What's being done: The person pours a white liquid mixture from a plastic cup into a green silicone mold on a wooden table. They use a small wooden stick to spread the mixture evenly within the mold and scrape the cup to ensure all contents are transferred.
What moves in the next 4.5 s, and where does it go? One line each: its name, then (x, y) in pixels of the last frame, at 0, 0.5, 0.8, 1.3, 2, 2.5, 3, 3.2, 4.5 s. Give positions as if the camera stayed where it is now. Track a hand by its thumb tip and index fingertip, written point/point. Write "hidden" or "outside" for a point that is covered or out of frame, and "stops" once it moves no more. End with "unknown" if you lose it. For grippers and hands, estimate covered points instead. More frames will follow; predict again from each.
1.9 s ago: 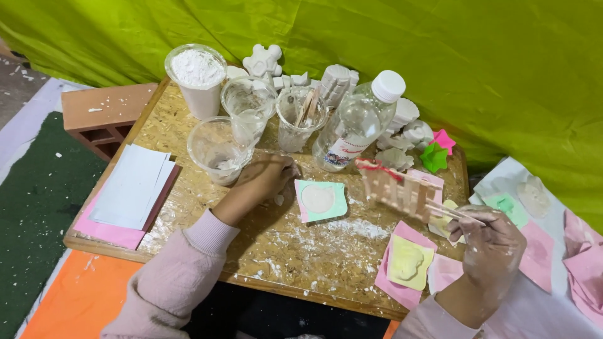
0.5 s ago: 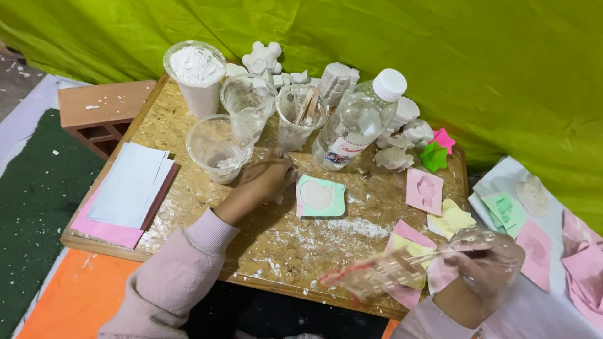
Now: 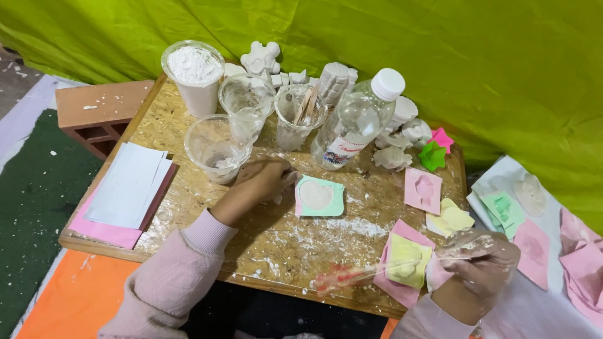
wooden popsicle-stick fan with red ribbon: (367, 274) (388, 217) (377, 230) (416, 187) (414, 190) (395, 284) (406, 199) (392, 223) (397, 200)
right hand: (447, 249)/(457, 245) (442, 239)/(453, 235) (447, 247)/(456, 241) (451, 227)/(461, 235) (490, 212)/(481, 216) (470, 237)/(463, 235) (459, 225)/(468, 222) (466, 221)/(469, 217) (466, 216)/(465, 220)

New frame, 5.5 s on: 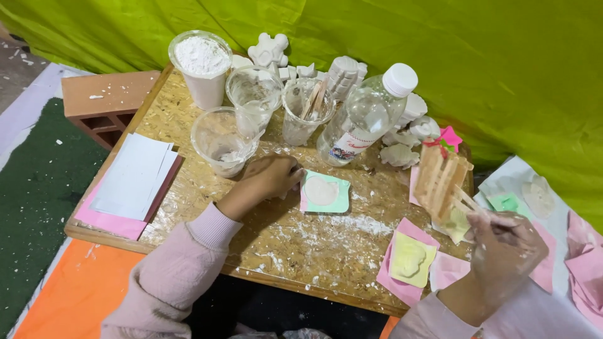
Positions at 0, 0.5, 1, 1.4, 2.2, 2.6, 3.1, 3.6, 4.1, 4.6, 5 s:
wooden popsicle-stick fan with red ribbon: (440, 184) (389, 236) (419, 191) (395, 281) (421, 185) (435, 193) (399, 216) (385, 238) (444, 186) (393, 249) (419, 184)
right hand: (473, 212)/(480, 221) (465, 228)/(474, 233) (466, 222)/(473, 227) (469, 240)/(473, 237) (471, 207)/(480, 216) (475, 214)/(479, 219) (475, 223)/(480, 234) (473, 232)/(473, 237) (477, 217)/(484, 227) (470, 230)/(477, 240) (466, 208)/(480, 228)

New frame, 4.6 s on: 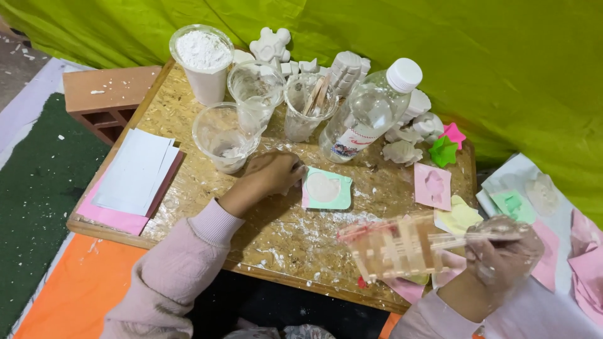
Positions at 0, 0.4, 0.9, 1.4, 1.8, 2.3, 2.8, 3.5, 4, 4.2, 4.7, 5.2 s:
wooden popsicle-stick fan with red ribbon: (396, 247) (422, 181) (398, 268) (425, 189) (382, 258) (445, 184) (401, 243) (430, 180) (388, 254) (397, 202) (405, 183) (403, 231)
left hand: (302, 168)/(292, 184) (302, 168)/(292, 185) (302, 167)/(293, 184) (303, 167)/(295, 185) (301, 166)/(292, 184) (301, 169)/(293, 186) (300, 169)/(293, 186) (301, 168)/(293, 186) (301, 167)/(292, 185) (302, 167)/(293, 184) (305, 168)/(296, 180) (306, 181)/(302, 189)
right hand: (473, 228)/(481, 237) (470, 206)/(484, 226) (474, 233)/(481, 237) (466, 217)/(472, 230) (466, 241)/(468, 239) (472, 214)/(481, 233) (483, 233)/(496, 232) (470, 210)/(480, 223) (464, 230)/(475, 235) (464, 222)/(471, 226) (466, 208)/(472, 220) (483, 216)/(478, 216)

